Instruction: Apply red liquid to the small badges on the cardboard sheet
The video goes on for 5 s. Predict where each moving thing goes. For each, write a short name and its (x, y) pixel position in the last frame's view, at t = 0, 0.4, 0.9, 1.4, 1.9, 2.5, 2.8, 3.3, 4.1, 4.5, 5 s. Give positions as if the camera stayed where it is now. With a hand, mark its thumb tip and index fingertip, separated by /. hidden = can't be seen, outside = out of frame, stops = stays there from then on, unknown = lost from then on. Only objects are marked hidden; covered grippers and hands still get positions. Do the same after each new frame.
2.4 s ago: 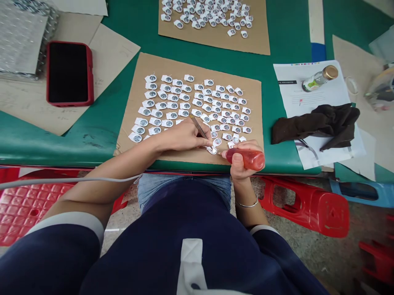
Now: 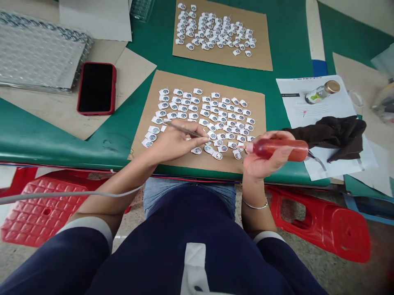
red squeeze bottle: (278, 149) (248, 139) (257, 143) (232, 145) (237, 141) (232, 143) (259, 136) (252, 132) (244, 132) (229, 137) (227, 139)
metal tweezers with a yellow end: (186, 131) (190, 162) (189, 158) (179, 166) (189, 168) (190, 169) (190, 172) (195, 174) (200, 179) (205, 184) (206, 186)
left hand: (209, 141)/(206, 141) (202, 158)/(207, 154) (202, 155)/(205, 150) (194, 160)/(195, 156) (199, 163)/(202, 159) (199, 164)/(202, 160) (202, 164)/(205, 160) (204, 163)/(209, 162) (206, 164)/(209, 165) (209, 167)/(211, 165) (209, 167)/(208, 167)
right hand: (284, 148)/(275, 136) (247, 134)/(246, 131) (267, 133)/(248, 137) (236, 132)/(226, 141) (244, 126)/(228, 137) (240, 128)/(228, 138) (269, 128)/(252, 130) (255, 125)/(244, 126) (240, 127)/(238, 128) (215, 137)/(222, 134) (212, 140)/(218, 134)

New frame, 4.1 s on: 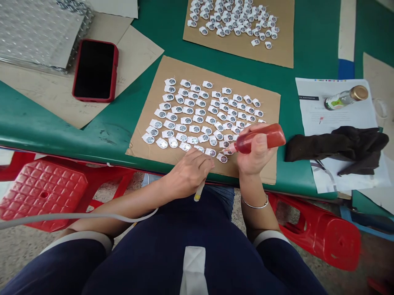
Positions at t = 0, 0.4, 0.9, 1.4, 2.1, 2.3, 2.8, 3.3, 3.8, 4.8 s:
red squeeze bottle: (259, 139) (240, 142) (236, 143) (236, 142) (237, 140) (239, 140) (241, 143) (244, 153) (251, 167) (245, 164)
metal tweezers with a yellow end: (202, 183) (208, 189) (209, 191) (208, 191) (207, 190) (206, 189) (202, 172) (200, 141) (196, 134) (196, 135)
left hand: (210, 168)/(212, 169) (213, 171)/(215, 169) (214, 172)/(212, 171) (214, 172)/(212, 171) (212, 172)/(214, 169) (211, 171)/(212, 171) (212, 163)/(212, 166) (213, 150)/(211, 154) (212, 148)/(210, 150) (212, 149)/(210, 151)
right hand: (255, 133)/(252, 133) (225, 141)/(232, 137) (220, 142)/(227, 136) (220, 140)/(226, 136) (222, 137)/(228, 134) (224, 137)/(231, 133) (223, 140)/(233, 136) (224, 151)/(239, 138) (235, 162)/(246, 155) (230, 158)/(240, 153)

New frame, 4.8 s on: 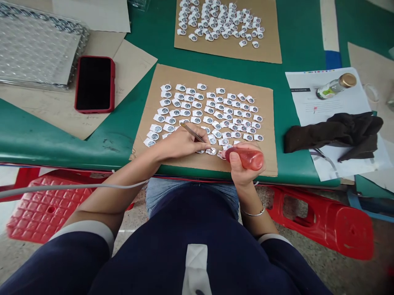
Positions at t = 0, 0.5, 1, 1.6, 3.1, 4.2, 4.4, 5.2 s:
red squeeze bottle: (244, 157) (245, 158) (244, 159) (244, 159) (265, 100) (232, 118) stops
metal tweezers with a yellow end: (195, 135) (196, 135) (195, 134) (196, 134) (190, 150) (196, 167) stops
left hand: (211, 147)/(210, 149) (211, 147)/(209, 149) (210, 146)/(209, 149) (210, 146)/(209, 149) (208, 145)/(208, 145) (206, 152)/(209, 154) stops
right hand: (230, 153)/(238, 148) (230, 154)/(238, 149) (229, 155)/(237, 149) (230, 155)/(236, 149) (254, 95)/(250, 97) (218, 116)/(222, 120) (215, 118)/(219, 120) (216, 117)/(219, 118)

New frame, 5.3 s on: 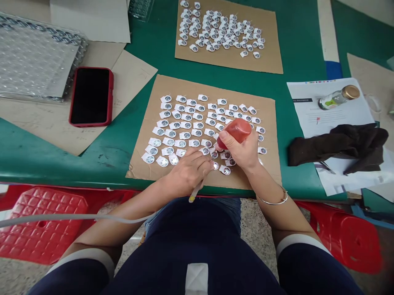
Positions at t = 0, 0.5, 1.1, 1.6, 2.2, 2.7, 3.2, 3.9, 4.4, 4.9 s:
red squeeze bottle: (234, 134) (235, 134) (237, 134) (238, 135) (236, 136) (241, 144) (247, 160) (244, 159) stops
metal tweezers with a yellow end: (198, 187) (198, 186) (197, 185) (197, 185) (198, 173) (202, 132) stops
left hand: (207, 168)/(212, 170) (207, 168)/(213, 169) (209, 167)/(213, 169) (209, 168)/(212, 169) (213, 164)/(213, 166) (212, 148)/(213, 151) stops
right hand: (220, 133)/(222, 133) (221, 131)/(224, 132) (222, 132)/(226, 132) (222, 132)/(226, 132) (220, 136)/(227, 137) (221, 147)/(230, 141) (235, 155)/(242, 151) (229, 155)/(237, 150) (227, 156)/(233, 151) (225, 156)/(232, 151)

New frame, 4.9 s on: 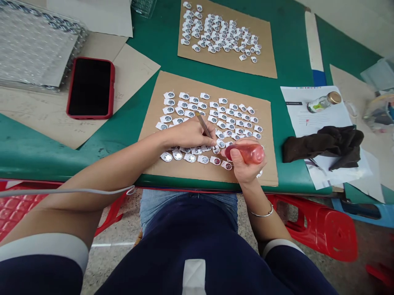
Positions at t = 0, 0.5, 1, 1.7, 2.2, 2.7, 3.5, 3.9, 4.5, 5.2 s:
red squeeze bottle: (245, 153) (243, 152) (305, 127) (279, 123) (254, 125) (246, 127) (246, 127) (247, 125) (249, 126) (248, 129)
metal tweezers with a yellow end: (205, 126) (205, 126) (203, 124) (206, 142) (206, 160) (209, 174) (208, 173) (208, 172) (205, 162) (205, 151)
left hand: (215, 144)/(215, 146) (215, 144)/(215, 146) (221, 141)/(219, 141) (222, 145)/(221, 148) (220, 151)/(218, 155) (222, 154)/(216, 158) (221, 154)/(216, 158) (221, 154)/(217, 158) (218, 151)/(217, 155) (220, 147)/(220, 150)
right hand: (229, 150)/(236, 146) (228, 149)/(234, 145) (310, 119)/(292, 116) (271, 117)/(268, 117) (241, 123)/(243, 124) (232, 126)/(236, 127) (232, 125)/(235, 125) (234, 123)/(236, 124) (235, 124)/(239, 124) (233, 129)/(239, 128)

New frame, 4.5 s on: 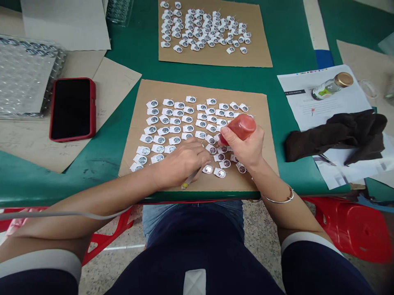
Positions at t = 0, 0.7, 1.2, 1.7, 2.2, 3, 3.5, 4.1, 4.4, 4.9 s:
red squeeze bottle: (238, 130) (236, 134) (237, 133) (238, 135) (236, 136) (235, 138) (233, 138) (232, 140) (299, 113) (270, 101)
metal tweezers with a yellow end: (193, 175) (192, 162) (189, 153) (189, 147) (190, 145) (189, 142) (190, 141) (190, 140) (187, 138) (192, 145)
left hand: (206, 161)/(207, 165) (208, 157)/(208, 160) (206, 153)/(207, 155) (207, 152)/(207, 153) (206, 151)/(207, 152) (206, 151)/(206, 152) (206, 150)/(207, 151) (207, 150)/(207, 150) (208, 149)/(207, 147) (207, 143)/(208, 145)
right hand: (221, 130)/(227, 128) (219, 136)/(226, 134) (219, 136)/(227, 133) (221, 137)/(227, 135) (218, 138)/(225, 135) (218, 140)/(223, 136) (216, 141)/(222, 136) (215, 142)/(221, 137) (307, 101)/(280, 106) (260, 90)/(258, 97)

